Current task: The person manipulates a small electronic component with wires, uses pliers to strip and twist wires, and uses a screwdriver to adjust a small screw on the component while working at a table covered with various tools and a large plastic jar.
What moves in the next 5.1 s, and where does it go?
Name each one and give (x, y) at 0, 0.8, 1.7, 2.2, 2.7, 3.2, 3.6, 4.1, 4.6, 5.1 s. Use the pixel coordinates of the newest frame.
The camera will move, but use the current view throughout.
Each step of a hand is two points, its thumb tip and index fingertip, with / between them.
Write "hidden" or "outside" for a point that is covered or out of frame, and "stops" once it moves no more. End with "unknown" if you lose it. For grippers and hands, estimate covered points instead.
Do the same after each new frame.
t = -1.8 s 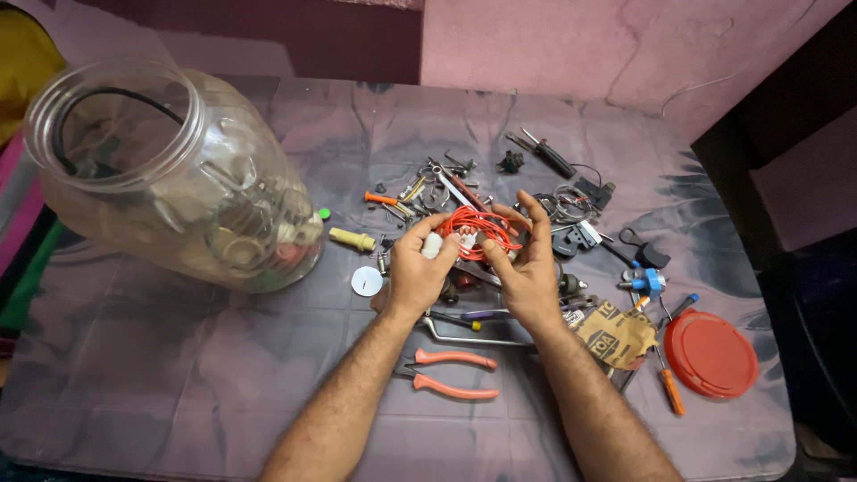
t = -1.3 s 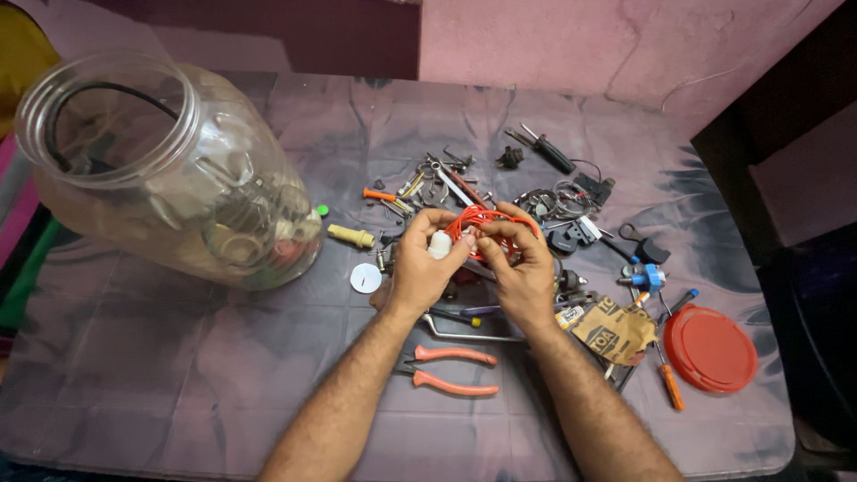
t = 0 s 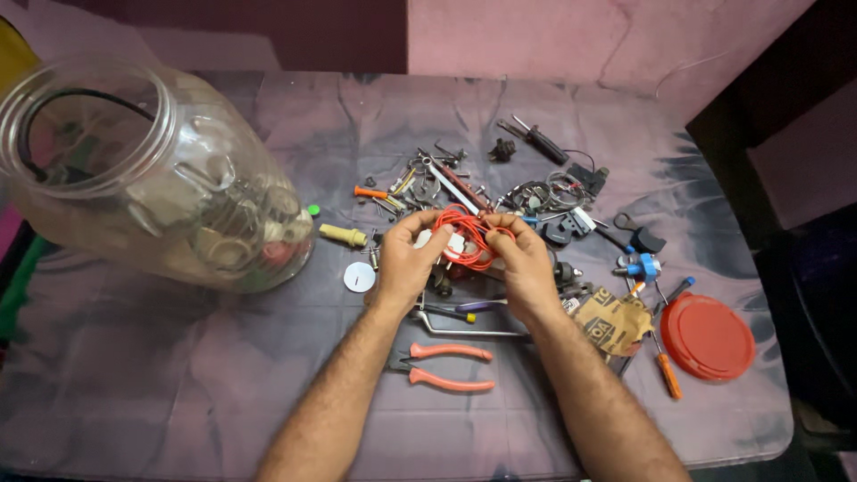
coiled red wire with white plug and holder: (465, 240) (458, 237) (464, 242) (464, 245) (465, 256) (465, 259) (448, 240) (430, 215) (440, 211) (440, 211)
small reddish ribbed component with wire leads: hidden (517, 204) (525, 208) (508, 215) (501, 221) (502, 210) (547, 203) (507, 220) (489, 225) (478, 231)
left hand: (450, 228)/(450, 217) (435, 218)/(440, 215) (440, 222)/(446, 220) (445, 225)/(450, 223) (445, 228)/(449, 201) (454, 235)/(460, 226) (428, 216)/(431, 205) (429, 214)/(419, 195) (477, 242)/(479, 226) (462, 232)/(465, 230)
right hand: (493, 230)/(485, 219) (527, 213)/(525, 205) (530, 209)/(530, 204) (513, 219)/(524, 208) (508, 229)/(525, 227) (519, 217)/(533, 214) (555, 198)/(560, 188) (520, 212)/(521, 198) (505, 220)/(507, 209) (494, 227)/(490, 217)

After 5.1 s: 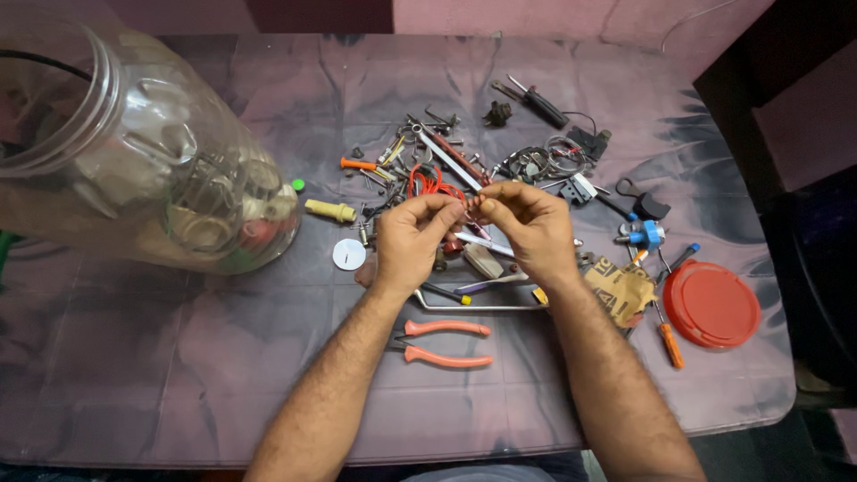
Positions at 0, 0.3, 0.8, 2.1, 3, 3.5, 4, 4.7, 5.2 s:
small reddish ribbed component with wire leads: (473, 205) (471, 202) (475, 199) (449, 185) (458, 190) (462, 193) (465, 196) (460, 201) (455, 204)
left hand: (455, 206)/(459, 204) (454, 205)/(458, 204) (445, 199)/(454, 195) (419, 185)/(428, 187) (429, 189)/(435, 191) (431, 192)/(436, 194) (436, 195)/(443, 195) stops
right hand: (490, 201)/(485, 189) (485, 203)/(482, 192) (494, 203)/(492, 193) (526, 233)/(532, 226) (504, 223)/(506, 214) (499, 203)/(501, 189) (501, 204)/(503, 189) (494, 214)/(492, 205) (493, 220)/(492, 212)

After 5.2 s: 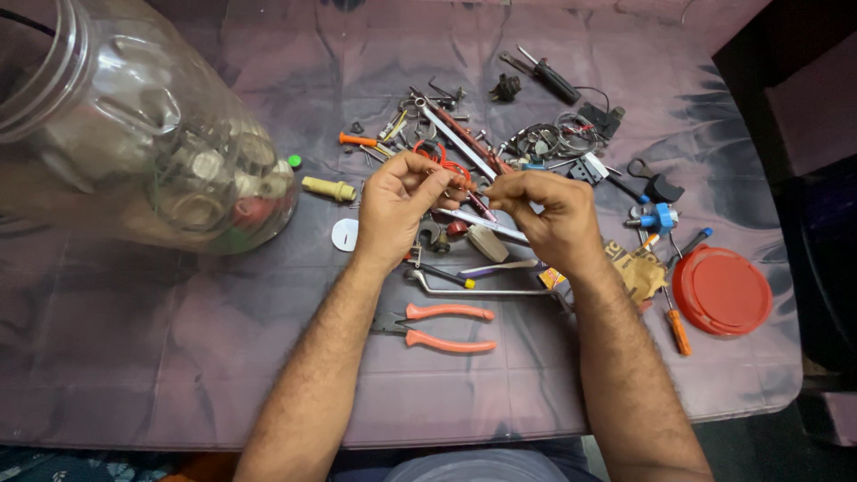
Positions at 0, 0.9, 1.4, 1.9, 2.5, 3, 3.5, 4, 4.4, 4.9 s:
small reddish ribbed component with wire leads: (458, 183) (464, 185) (462, 192) (462, 201) (464, 201) (469, 203) (464, 194) (488, 178) (480, 180) (482, 186)
left hand: (441, 173)/(443, 174) (455, 188)/(458, 172) (463, 193)/(466, 181) (475, 203)/(473, 190) (469, 200)/(466, 191) (470, 206)/(471, 195) (468, 196)/(461, 179) (474, 205)/(466, 170) (458, 188)/(460, 178) (459, 192)/(463, 185)
right hand: (498, 201)/(497, 192) (494, 197)/(502, 176) (495, 197)/(505, 177) (492, 198)/(499, 181) (489, 201)/(493, 186) (483, 208)/(488, 193) (478, 204)/(479, 191) (510, 176)/(510, 171) (507, 178)/(504, 175) (507, 188)/(505, 180)

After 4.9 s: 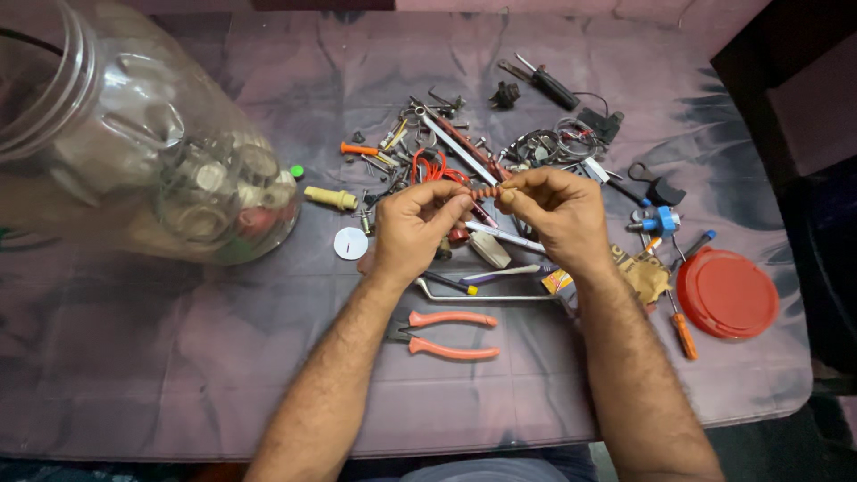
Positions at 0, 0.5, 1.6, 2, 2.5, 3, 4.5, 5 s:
small reddish ribbed component with wire leads: (485, 193) (484, 193) (480, 185) (477, 189) (420, 177) (413, 175) (451, 186) (457, 195)
left hand: (463, 198)/(466, 191) (460, 198)/(467, 191) (447, 184)/(450, 180) (448, 187)/(455, 185) (435, 173)/(436, 162) (422, 169)/(424, 164) (456, 190)/(453, 181) (468, 197)/(463, 190)
right hand: (510, 194)/(508, 186) (507, 193)/(505, 188) (502, 189)/(499, 185) (499, 193)/(495, 187) (491, 199)/(501, 164) (479, 214)/(482, 200) (528, 170)/(517, 170) (507, 201)/(502, 189)

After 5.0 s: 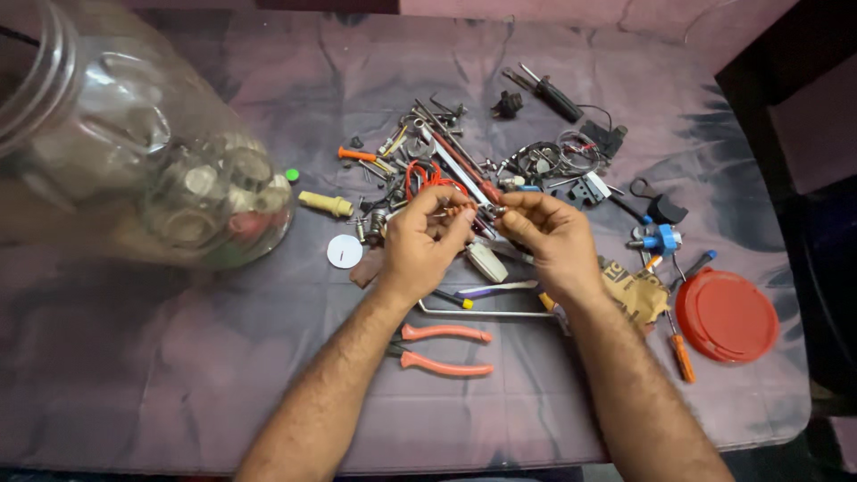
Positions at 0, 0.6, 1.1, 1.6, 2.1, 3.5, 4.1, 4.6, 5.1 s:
small reddish ribbed component with wire leads: (459, 209) (471, 212) (476, 217) (474, 218) (477, 225) (475, 218) (485, 225) stops
left hand: (471, 211)/(465, 204) (479, 217)/(473, 204) (479, 222)/(473, 210) (477, 225)/(474, 211) (485, 232)/(479, 219) (484, 224)/(484, 210) (491, 236)/(496, 214) (494, 229)/(495, 210) (492, 227)/(491, 210)

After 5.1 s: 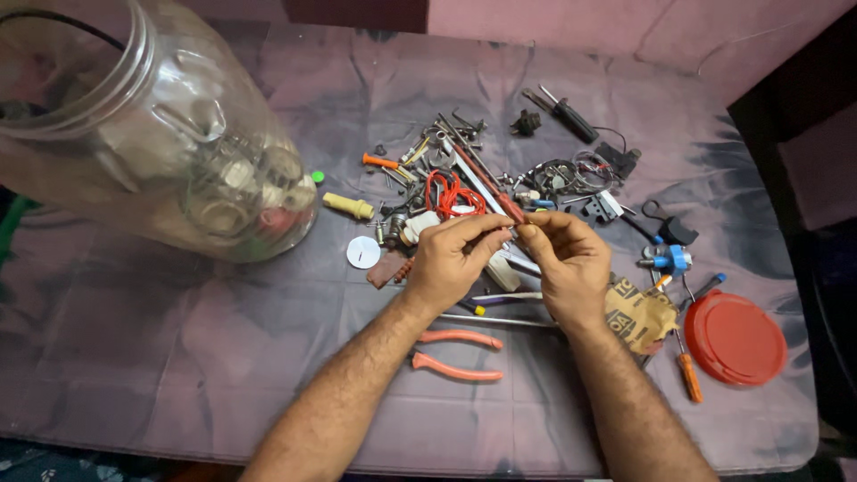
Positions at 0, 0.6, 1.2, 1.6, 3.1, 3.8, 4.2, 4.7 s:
small reddish ribbed component with wire leads: (501, 232) (465, 227) (417, 194) (437, 203) (411, 186) (432, 198) stops
pliers with salmon-orange handles: (441, 351) (441, 351) (441, 351) (441, 351) (554, 227) (511, 225) (503, 224) (503, 226)
left hand: (506, 233)/(505, 216) (492, 223)/(489, 213) (441, 181)/(441, 175) (461, 194)/(465, 188) (436, 175)/(436, 172) (456, 189)/(457, 183) (460, 192)/(462, 189) (455, 189)/(458, 183)
right hand: (529, 231)/(530, 219) (571, 206)/(566, 190) (635, 197)/(632, 187) (723, 179)/(703, 182) (566, 233)/(544, 226) (503, 244)/(510, 215) (495, 244)/(503, 220) (493, 246)/(500, 223)

